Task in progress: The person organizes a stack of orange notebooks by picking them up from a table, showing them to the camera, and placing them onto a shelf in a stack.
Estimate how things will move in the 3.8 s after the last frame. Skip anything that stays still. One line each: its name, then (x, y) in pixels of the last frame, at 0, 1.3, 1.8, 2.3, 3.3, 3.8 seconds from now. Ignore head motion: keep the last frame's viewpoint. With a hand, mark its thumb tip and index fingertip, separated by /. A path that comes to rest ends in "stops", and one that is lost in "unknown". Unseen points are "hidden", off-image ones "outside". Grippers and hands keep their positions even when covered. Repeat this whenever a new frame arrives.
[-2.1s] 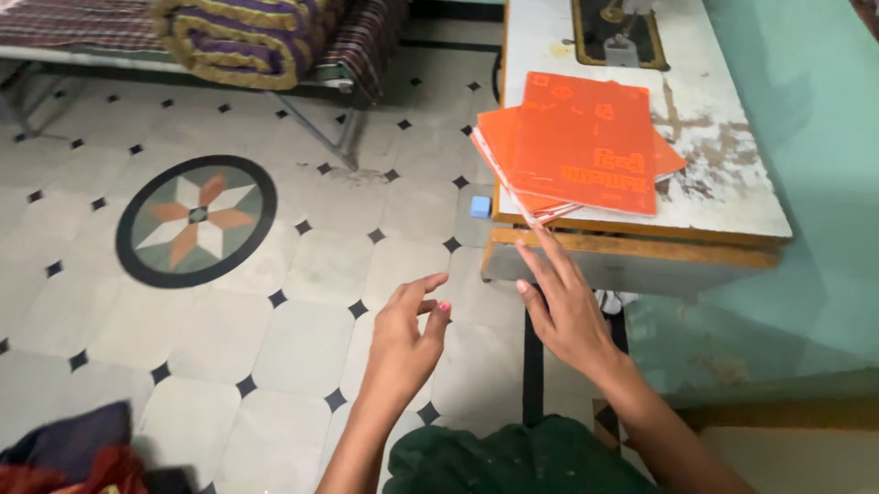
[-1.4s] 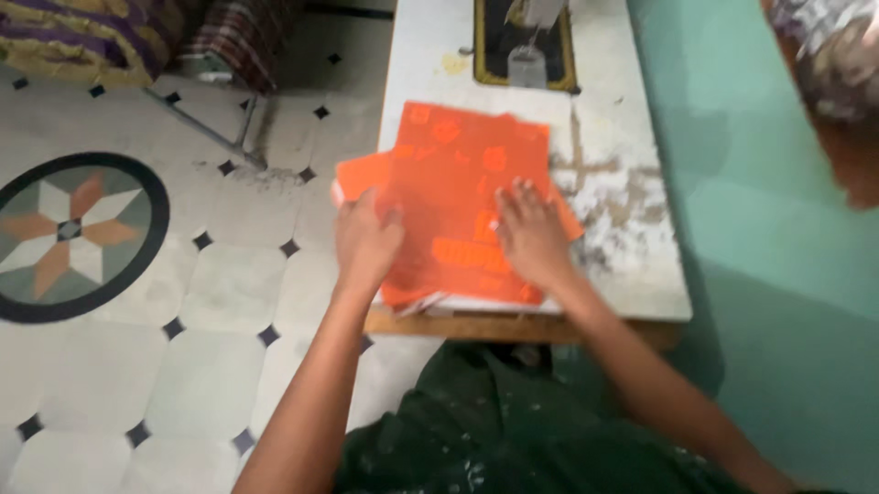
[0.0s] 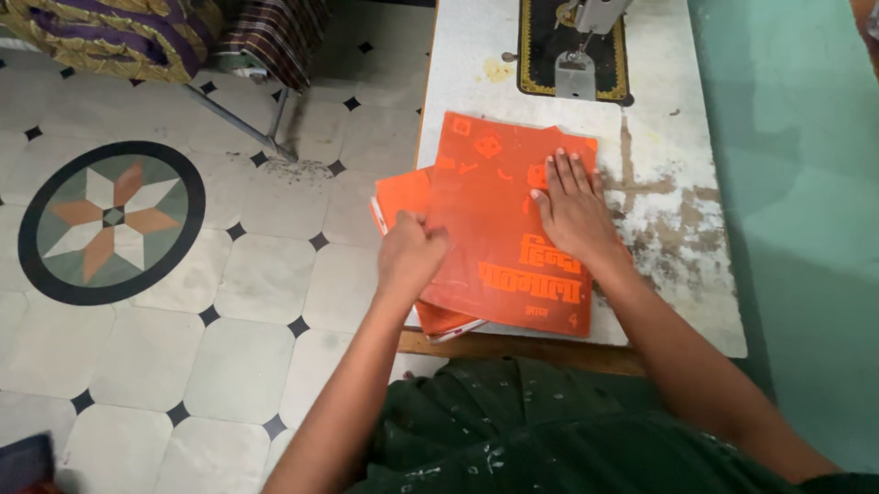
orange notebook with bold Hindi title: (508, 222) (514, 219) (502, 218) (495, 197) (512, 190) (502, 197)
left hand: (441, 230)/(421, 220) (404, 206)/(434, 207) (437, 232)/(440, 210) (449, 206)/(437, 183) (457, 246)/(439, 196) (457, 245)/(437, 196)
right hand: (536, 189)/(553, 156) (432, 254)/(427, 212) (547, 260)/(559, 218) (520, 284)/(484, 239) (481, 297)/(468, 258) (558, 201)/(588, 169)

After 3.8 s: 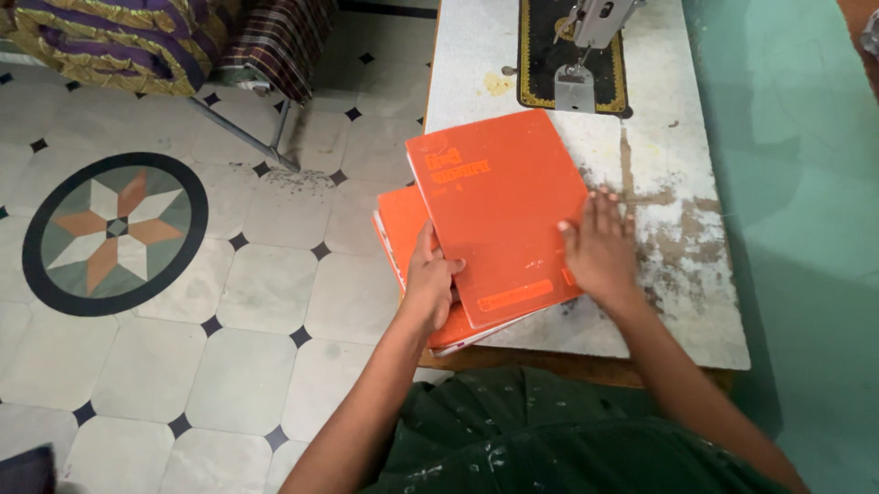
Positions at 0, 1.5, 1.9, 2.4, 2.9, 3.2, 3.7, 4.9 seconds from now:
orange notebook with bold Hindi title: (507, 217) (515, 223) (506, 226) (514, 222) (507, 229) (505, 243) (390, 308) hidden
left hand: (460, 264)/(441, 214) (453, 257)/(439, 222) (452, 257)/(435, 224) (451, 257)/(437, 217) (448, 263)/(436, 227) (465, 279)/(437, 230) outside unknown
right hand: (562, 220)/(593, 188) (498, 180)/(518, 152) (502, 161)/(514, 130) (428, 196)/(425, 164) (492, 372)/(468, 334) (539, 337)/(514, 293) (504, 332)/(496, 280) outside

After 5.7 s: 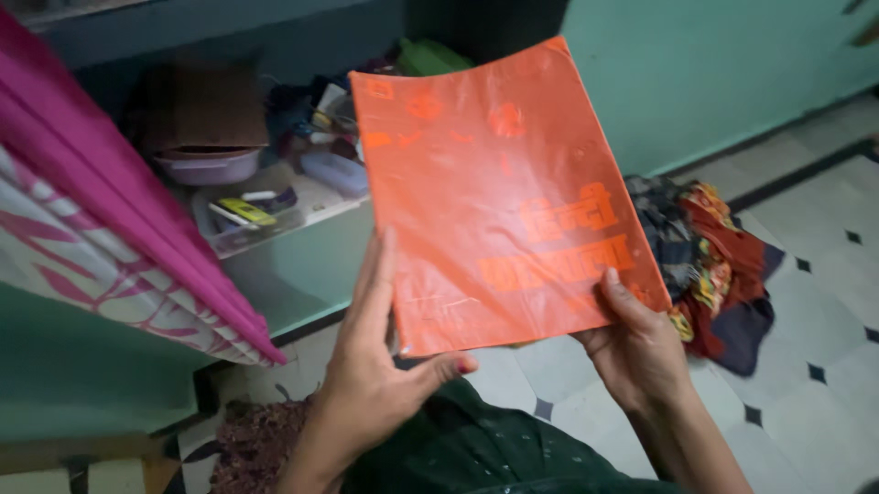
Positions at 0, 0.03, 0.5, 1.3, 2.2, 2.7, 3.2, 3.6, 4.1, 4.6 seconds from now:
orange notebook with bold Hindi title: (501, 206) (492, 196) outside outside outside outside outside outside hidden hidden
left hand: (478, 368)/(387, 235) (466, 356)/(375, 228) (191, 154)/(92, 61) (89, 38)/outside (101, 14)/(63, 6) (126, 22)/outside (115, 1)/outside (161, 28)/outside (400, 42)/(416, 11) (702, 384)/(748, 394)
right hand: (615, 271)/(594, 239) (605, 261)/(583, 230) (389, 90)/(386, 69) (287, 29)/(267, 1) outside (231, 28)/outside (245, 30)/outside (302, 73)/(293, 6) (500, 260)/(534, 224) outside

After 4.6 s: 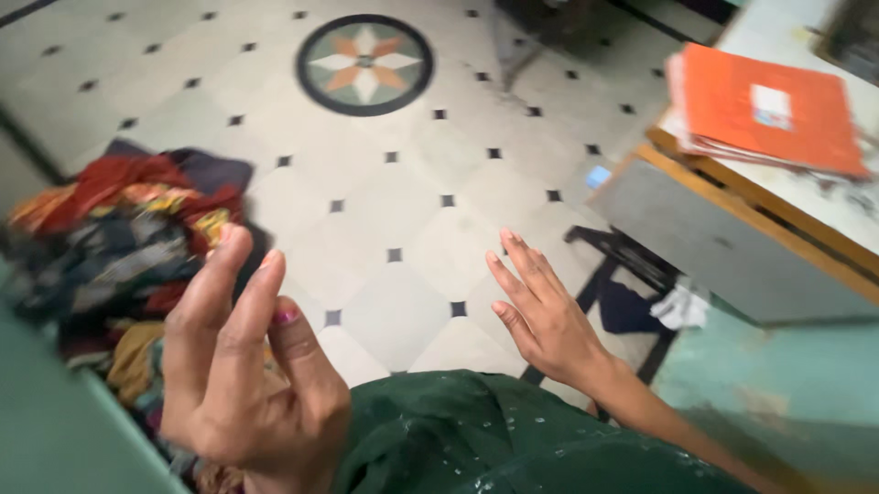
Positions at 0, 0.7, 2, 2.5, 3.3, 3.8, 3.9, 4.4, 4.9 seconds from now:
orange notebook with cartoon label: (769, 110) (769, 110) (775, 92) (796, 81) (782, 102) (780, 105) (785, 97) (802, 79) outside
left hand: (267, 290)/(265, 258) (543, 109)/(557, 88) (697, 111)/(687, 86) (692, 109)/(691, 89) (686, 118)/(688, 92) (679, 122)/(673, 92) (676, 120)/(674, 95) (702, 96)/(688, 67) outside
right hand: (497, 307)/(491, 258) (638, 194)/(662, 154) (838, 136)/(872, 117) (709, 138)/(720, 103) (738, 134)/(742, 104) (698, 61)/(721, 33) (666, 72)/(683, 44) (725, 171)/(738, 135) outside

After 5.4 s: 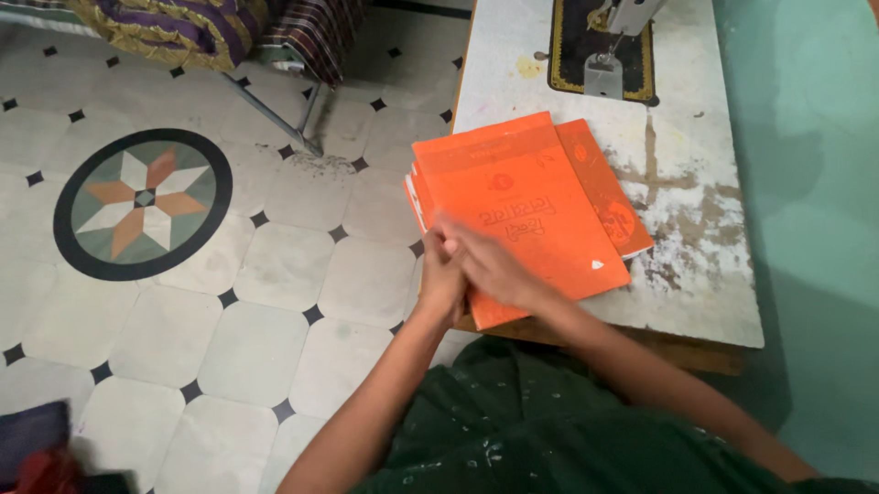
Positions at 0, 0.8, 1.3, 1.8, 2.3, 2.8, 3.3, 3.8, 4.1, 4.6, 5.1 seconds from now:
orange notebook with cartoon label: (518, 217) (515, 218) (514, 224) (506, 218) (499, 213) (501, 214) (501, 238) (363, 285) (154, 486) outside hidden
left hand: (464, 241)/(454, 225) (467, 263)/(444, 218) (463, 267)/(440, 217) (458, 259)/(437, 213) (441, 245)/(435, 222) (448, 244)/(444, 230) (447, 284)/(424, 234) (311, 422)/(253, 347) outside outside unknown
right hand: (458, 246)/(446, 218) (418, 216)/(402, 188) (529, 154)/(554, 129) (538, 180)/(558, 147) (511, 252)/(514, 214) (472, 318)/(463, 276) (609, 261)/(616, 223) (487, 299)/(466, 242) (334, 419)/(301, 352) outside outside

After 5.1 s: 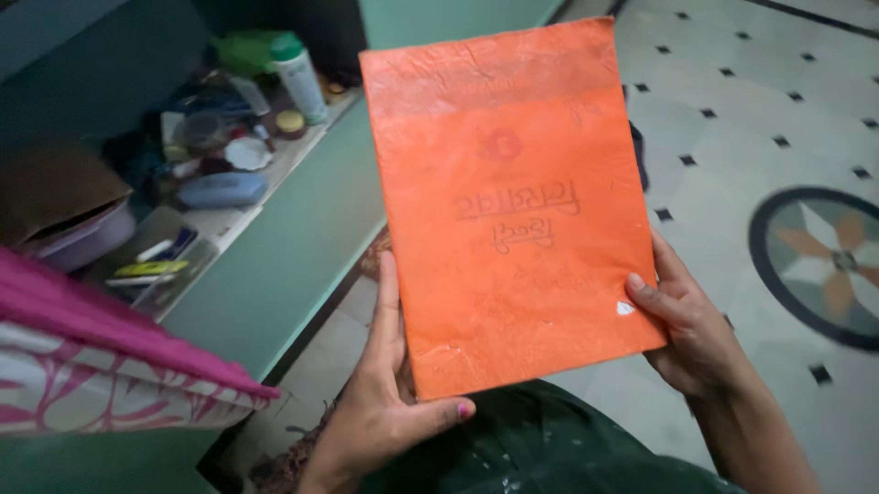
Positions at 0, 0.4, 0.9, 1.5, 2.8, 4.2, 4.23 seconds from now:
orange notebook with cartoon label: (511, 209) (464, 120) (331, 26) outside outside outside outside
left hand: (467, 405)/(387, 260) (469, 279)/(368, 179) (405, 193)/(263, 94) (219, 35)/outside outside outside outside
right hand: (628, 276)/(622, 222) (577, 156)/(558, 111) (460, 42)/(437, 8) outside outside outside outside

